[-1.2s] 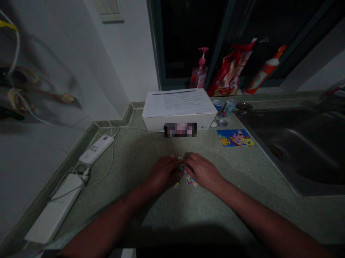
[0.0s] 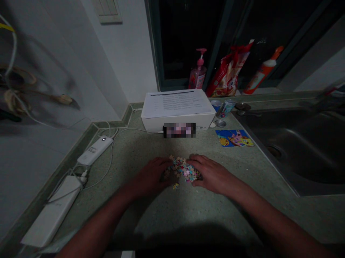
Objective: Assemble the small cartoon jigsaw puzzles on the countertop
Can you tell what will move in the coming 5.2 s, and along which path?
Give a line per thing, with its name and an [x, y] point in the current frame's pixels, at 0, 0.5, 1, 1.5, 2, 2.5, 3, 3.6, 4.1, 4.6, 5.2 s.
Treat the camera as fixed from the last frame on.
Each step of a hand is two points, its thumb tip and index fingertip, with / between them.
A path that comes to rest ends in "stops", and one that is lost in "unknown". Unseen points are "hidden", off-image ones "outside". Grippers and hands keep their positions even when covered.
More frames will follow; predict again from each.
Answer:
left hand: [171, 182]/[176, 165] [171, 175]/[178, 170] [173, 171]/[178, 168] [177, 185]/[183, 172] [176, 177]/[182, 172] [176, 172]/[182, 167] [178, 174]/[178, 155] [175, 173]/[180, 161] [172, 166]/[177, 159] [176, 179]/[181, 166] [179, 176]/[182, 165]
right hand: [194, 183]/[185, 164] [193, 176]/[185, 164] [194, 172]/[184, 161] [191, 172]/[183, 161] [187, 171]/[181, 166] [186, 169]/[179, 160] [180, 176]/[176, 159] [183, 170]/[177, 162] [184, 167]/[177, 163] [193, 184]/[184, 164] [188, 172]/[180, 165]

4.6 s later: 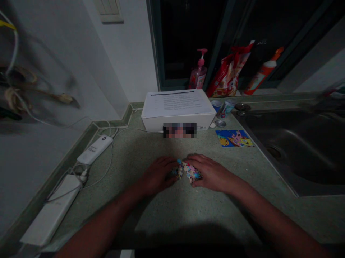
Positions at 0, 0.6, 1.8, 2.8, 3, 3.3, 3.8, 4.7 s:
left hand: [176, 179]/[181, 166] [179, 176]/[182, 165] [177, 172]/[181, 168] [170, 173]/[175, 167] [171, 172]/[177, 167] [173, 169]/[178, 165] [182, 190]/[186, 168] [179, 173]/[181, 158]
right hand: [193, 184]/[184, 163] [188, 172]/[180, 165] [186, 175]/[179, 166] [196, 170]/[192, 168] [193, 168]/[189, 167] [189, 168]/[184, 163] [187, 162]/[184, 151] [187, 189]/[177, 162]

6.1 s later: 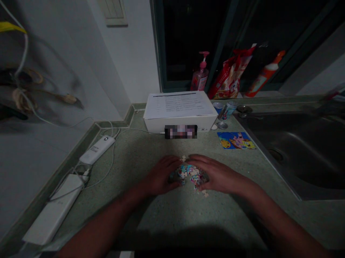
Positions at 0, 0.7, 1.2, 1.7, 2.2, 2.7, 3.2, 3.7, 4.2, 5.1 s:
pile of small jigsaw pieces: [188, 174] [186, 174] [184, 172] [177, 170] [183, 174] [187, 173] [186, 172] [187, 167] [188, 161] [190, 161]
left hand: [183, 185]/[185, 164] [180, 177]/[185, 166] [179, 177]/[183, 161] [170, 174]/[176, 164] [175, 173]/[179, 169] [177, 179]/[181, 177] [182, 187]/[180, 164] [190, 164]/[191, 152] [204, 198]/[210, 179] [180, 170]/[181, 156]
right hand: [198, 187]/[186, 165] [190, 174]/[183, 168] [185, 178]/[180, 164] [184, 168]/[178, 165] [182, 176]/[177, 163] [192, 179]/[185, 170] [190, 180]/[185, 164] [187, 156]/[181, 148] [210, 152]/[203, 146] [202, 163]/[200, 152]

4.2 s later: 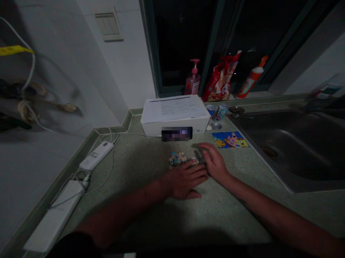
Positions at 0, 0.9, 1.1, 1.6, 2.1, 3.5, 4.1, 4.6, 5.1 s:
pile of small jigsaw pieces: [182, 160] [184, 160] [181, 162] [180, 156] [179, 151] stops
left hand: [201, 197]/[207, 178] [177, 171]/[178, 157] [175, 176]/[170, 156] [177, 167]/[174, 152] [174, 197]/[175, 173] [182, 186]/[187, 172] [178, 175]/[181, 172] [182, 177]/[186, 169] [180, 176]/[184, 170]
right hand: [204, 152]/[198, 147] [197, 162]/[195, 153] [193, 172]/[191, 155] [187, 164]/[184, 153] [192, 195]/[184, 178] [191, 177]/[185, 171] [187, 164]/[183, 160] stops

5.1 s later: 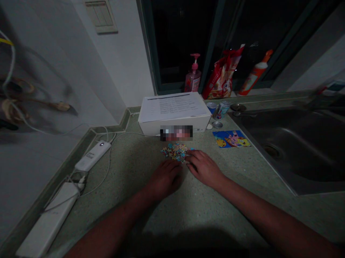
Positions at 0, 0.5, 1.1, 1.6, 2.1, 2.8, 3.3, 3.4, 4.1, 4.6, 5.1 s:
dark multicolored jigsaw piece: hidden [183, 164] [183, 164] [185, 165] [182, 171] [178, 167] [178, 167] [178, 168] hidden hidden hidden
left hand: [180, 177]/[184, 171] [177, 177]/[182, 173] [177, 178]/[182, 173] [176, 175]/[179, 172] [178, 175]/[181, 174] [173, 168]/[174, 166] [174, 169]/[174, 165] [175, 169]/[175, 165] [169, 165]/[171, 162] [172, 171]/[175, 171] [172, 169]/[176, 166]
right hand: [189, 164]/[184, 160] [186, 163]/[182, 160] [188, 165]/[185, 165] [189, 167]/[187, 168] [183, 174]/[183, 173] [184, 169]/[182, 169] [182, 171]/[179, 165] [182, 171]/[178, 165] [183, 175]/[180, 176] [183, 173]/[181, 175] [181, 173]/[178, 171]

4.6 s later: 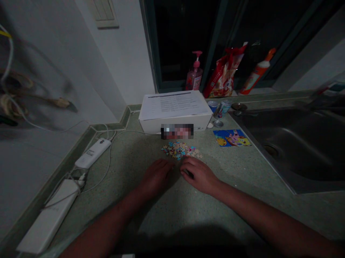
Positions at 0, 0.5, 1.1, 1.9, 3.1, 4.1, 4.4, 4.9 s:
light blue jigsaw piece: hidden hidden hidden hidden [179, 168] [181, 168] [183, 166] [178, 179]
left hand: [172, 169]/[175, 169] [172, 167]/[176, 164] [176, 172]/[178, 165] [176, 165]/[179, 154] [178, 168]/[179, 169] [175, 168]/[177, 167] [170, 162]/[173, 161] [168, 161]/[171, 159]
right hand: [183, 171]/[181, 173] [182, 171]/[178, 169] [180, 176]/[178, 172] [178, 193]/[178, 187] [182, 169]/[181, 169] [183, 170]/[183, 167] [185, 168]/[184, 164] [181, 182]/[179, 177]

